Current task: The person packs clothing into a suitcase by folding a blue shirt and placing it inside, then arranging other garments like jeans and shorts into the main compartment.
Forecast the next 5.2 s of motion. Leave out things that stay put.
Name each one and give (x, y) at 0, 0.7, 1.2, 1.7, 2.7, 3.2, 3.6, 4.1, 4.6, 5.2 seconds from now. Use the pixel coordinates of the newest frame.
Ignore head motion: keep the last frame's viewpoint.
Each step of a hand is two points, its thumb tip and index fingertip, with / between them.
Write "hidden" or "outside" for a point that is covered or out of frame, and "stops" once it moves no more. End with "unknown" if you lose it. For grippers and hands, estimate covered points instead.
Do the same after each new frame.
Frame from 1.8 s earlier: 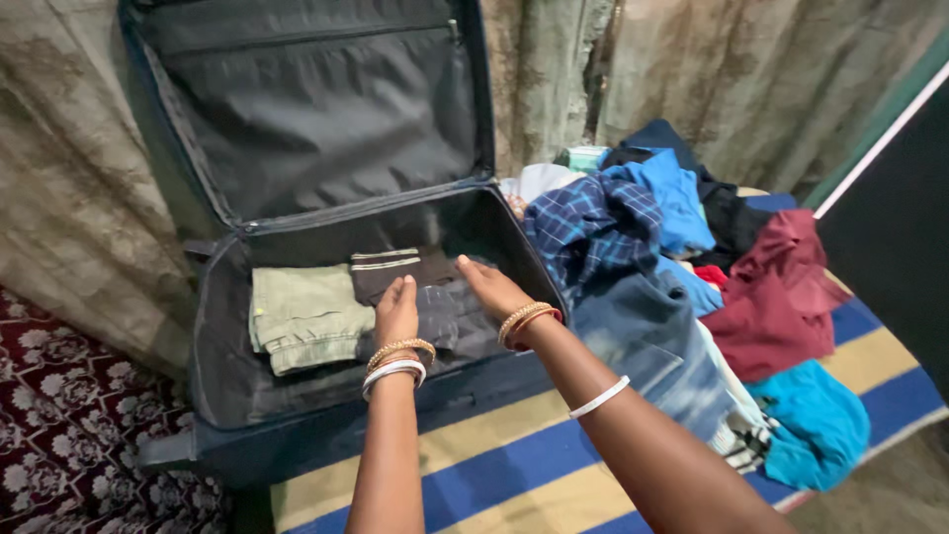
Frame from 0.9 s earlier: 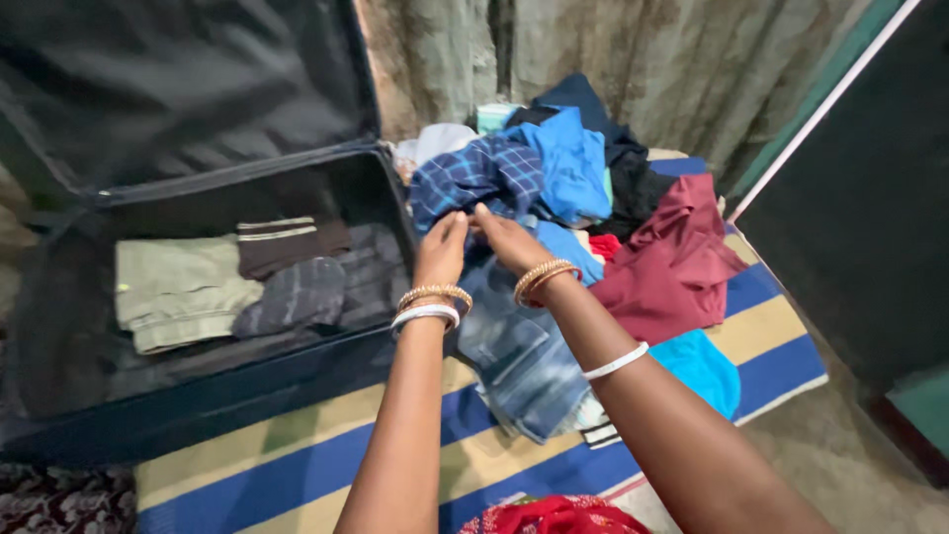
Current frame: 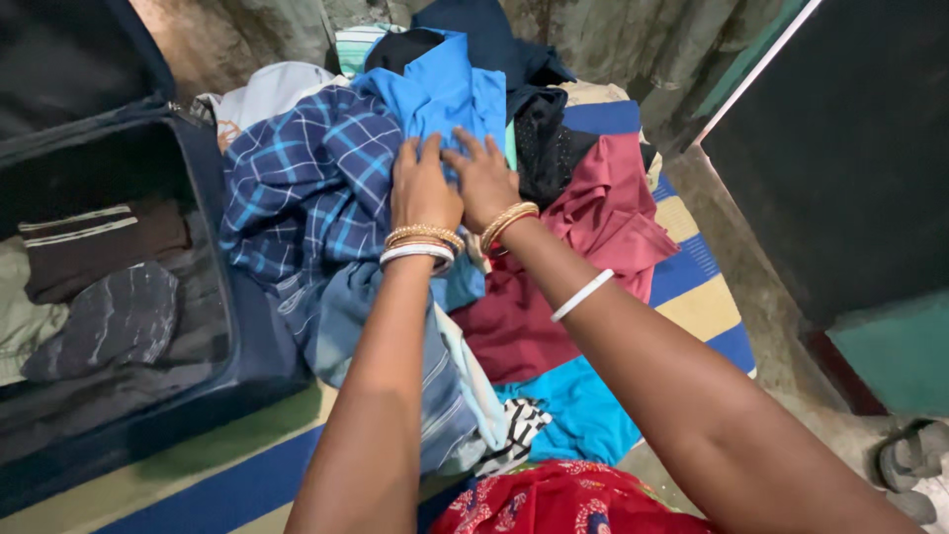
blue shirt with black panel: (442, 107) (443, 116) (456, 150) (469, 194) (528, 209) (531, 240) (476, 208) (495, 275) (381, 195) (463, 246)
left hand: (448, 185)/(434, 136) (443, 194)/(406, 147) (414, 165)/(397, 157) (391, 105)/(398, 106) (472, 136)/(438, 136) (469, 142)/(472, 126) (337, 30)/(329, 10) (507, 168)/(477, 105) (131, 53)/(72, 56) (422, 149)/(391, 123)
right hand: (453, 194)/(440, 148) (437, 171)/(433, 146) (493, 70)/(467, 99) (502, 129)/(496, 105) (496, 99)/(496, 99) (502, 144)/(475, 107) (520, 185)/(491, 180) (479, 184)/(445, 151) (515, 171)/(513, 158) (517, 167)/(512, 156)

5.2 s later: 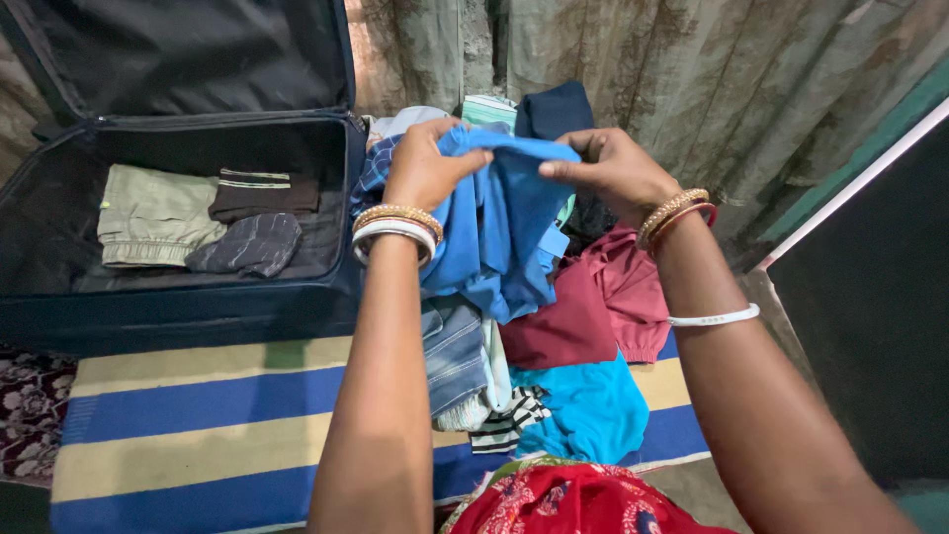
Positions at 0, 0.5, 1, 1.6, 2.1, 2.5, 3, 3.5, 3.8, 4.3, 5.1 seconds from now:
blue shirt with black panel: (497, 223) (503, 227) (505, 229) (470, 185) (498, 156) (520, 210) (525, 211) (509, 172) (483, 133) (500, 169) (467, 171)
left hand: (485, 152)/(471, 136) (468, 128)/(467, 139) (527, 154)/(523, 133) (403, 92)/(400, 81) (390, 114)/(389, 100) (501, 121)/(499, 97) (491, 130)/(483, 97) (494, 86)/(500, 69) (397, 2)/outside (411, 18)/outside (372, 30)/(366, 0)
right hand: (542, 171)/(542, 169) (526, 146)/(517, 126) (506, 142)/(514, 106) (548, 169)/(537, 161) (578, 49)/(583, 64) (489, 137)/(484, 112) (513, 98)/(524, 78) (476, 184)/(521, 142) (530, 208)/(539, 180) (546, 191)/(551, 146) (540, 195)/(527, 189)

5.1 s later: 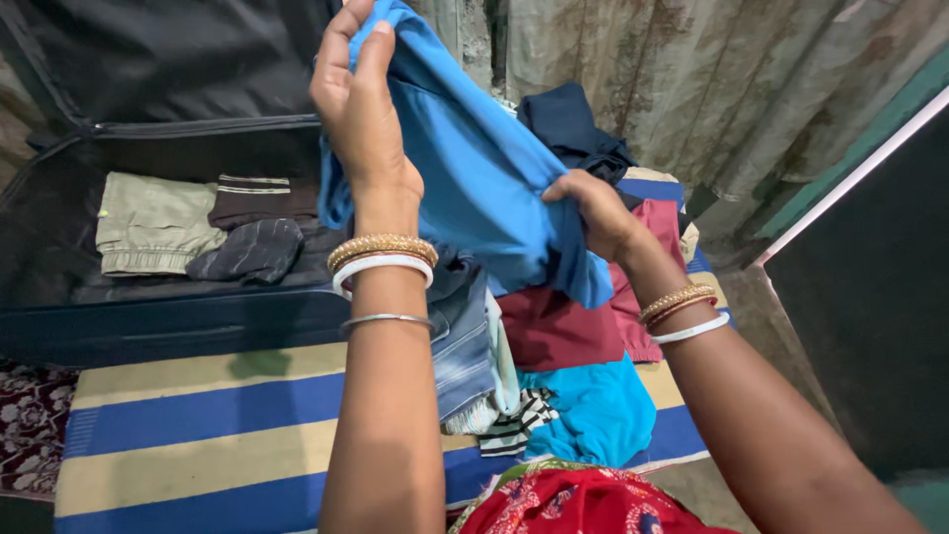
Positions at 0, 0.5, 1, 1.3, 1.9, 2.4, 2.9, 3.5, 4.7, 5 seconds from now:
blue shirt with black panel: (472, 171) (545, 185) (548, 164) (524, 197) (456, 276) (364, 364) (399, 400) (445, 351) (378, 347) (454, 348)
left hand: (378, 30)/outside (421, 101)/(431, 102) (513, 160)/(522, 150) (460, 119)/(481, 122) (330, 101)/(352, 106) (252, 351)/(252, 273) (281, 286)/(334, 258) (213, 255)/(318, 205) (178, 248)/(268, 215) (280, 249)/(323, 248)
right hand: (544, 194)/(530, 188) (587, 106)/(547, 110) (596, 83)/(549, 87) (535, 133)/(527, 128) (500, 171)/(491, 156) (449, 238)/(424, 230) (439, 214)/(432, 214) (550, 221)/(530, 204) (475, 214)/(458, 208) (518, 181)/(516, 181)

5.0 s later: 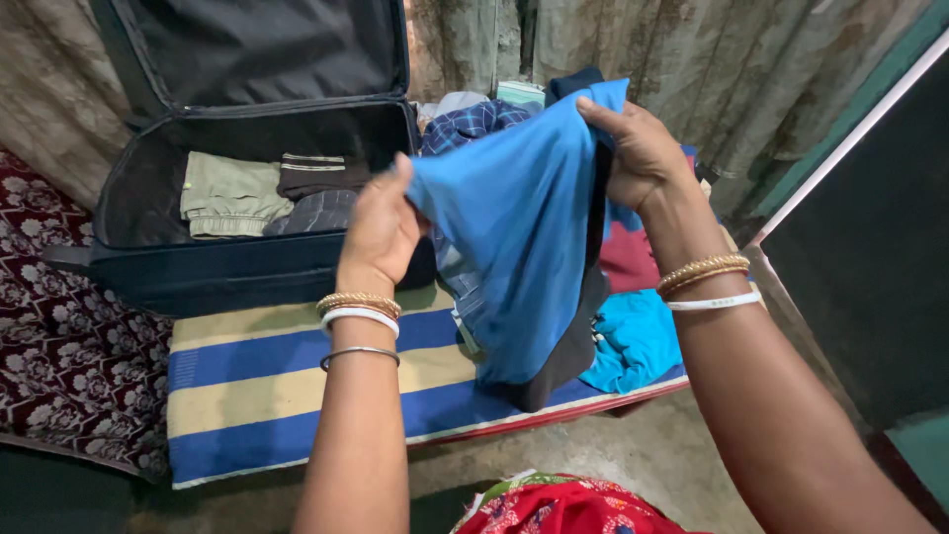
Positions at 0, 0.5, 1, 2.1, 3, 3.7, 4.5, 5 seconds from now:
blue shirt with black panel: (526, 237) (518, 179) (502, 201) (485, 201) (471, 240) (485, 238) (507, 231) (512, 225)
left hand: (401, 155)/(425, 161) (390, 122)/(423, 113) (449, 155)/(463, 161) (393, 91)/(380, 49) (405, 199)/(389, 173) (472, 135)/(473, 153) (431, 170)/(402, 145) (475, 144)/(485, 160)
right hand: (580, 100)/(577, 104) (640, 57)/(616, 44) (560, 143)/(560, 104) (538, 116)/(512, 112) (522, 173)/(523, 136) (473, 118)/(487, 99) (515, 111)/(501, 103) (534, 105)/(518, 103)

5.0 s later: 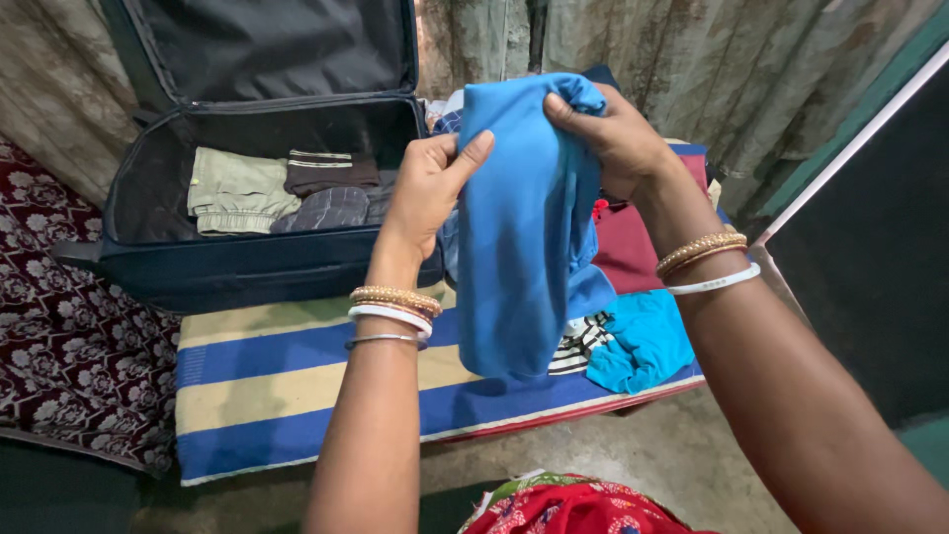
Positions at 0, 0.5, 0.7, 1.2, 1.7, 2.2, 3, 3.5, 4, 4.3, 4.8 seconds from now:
blue shirt with black panel: (525, 223) (532, 242) (506, 288) (533, 282) (521, 256) (443, 174) (498, 165) (506, 204) (518, 243) (526, 272) (535, 243)
left hand: (489, 141)/(498, 158) (500, 178)/(515, 188) (486, 171)/(501, 190) (507, 224)/(499, 193) (500, 202)/(485, 194) (400, 184)/(430, 162) (466, 183)/(480, 176) (470, 179)/(476, 176) (474, 166)/(487, 192) (502, 180)/(507, 207) (486, 200)/(481, 206)
right hand: (550, 102)/(532, 100) (536, 103)/(546, 81) (515, 232)/(487, 120) (529, 247)/(512, 199) (506, 188)/(498, 146) (525, 181)/(525, 188) (539, 164)/(537, 172) (559, 130)/(554, 155) (508, 201)/(507, 176) (510, 232)/(493, 205) (552, 190)/(544, 179)

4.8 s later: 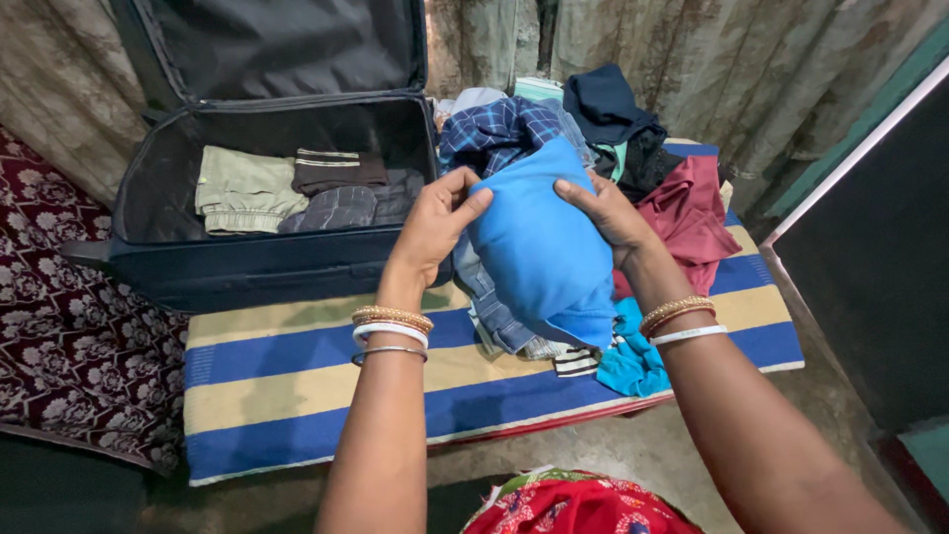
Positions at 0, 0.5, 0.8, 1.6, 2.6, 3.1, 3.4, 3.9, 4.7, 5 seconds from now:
blue shirt with black panel: (543, 240) (533, 222) (528, 210) (447, 179) (427, 162) (423, 197) (432, 201) (427, 191) (322, 169) (340, 174)
left hand: (495, 197)/(490, 203) (466, 173)/(472, 202) (504, 208)/(502, 206) (453, 184)/(426, 177) (420, 167)/(429, 162) (413, 195)/(427, 187) (392, 177)/(416, 177) (392, 168)/(403, 169) (286, 155)/(311, 159) (312, 161)/(334, 169)
right hand: (561, 187)/(551, 176) (563, 171)/(555, 166) (560, 159)/(552, 153) (473, 186)/(488, 148) (456, 189)/(528, 142) (449, 155)/(477, 131) (467, 170)/(446, 181) (454, 181)/(443, 180) (335, 153)/(343, 157) (351, 158)/(356, 164)

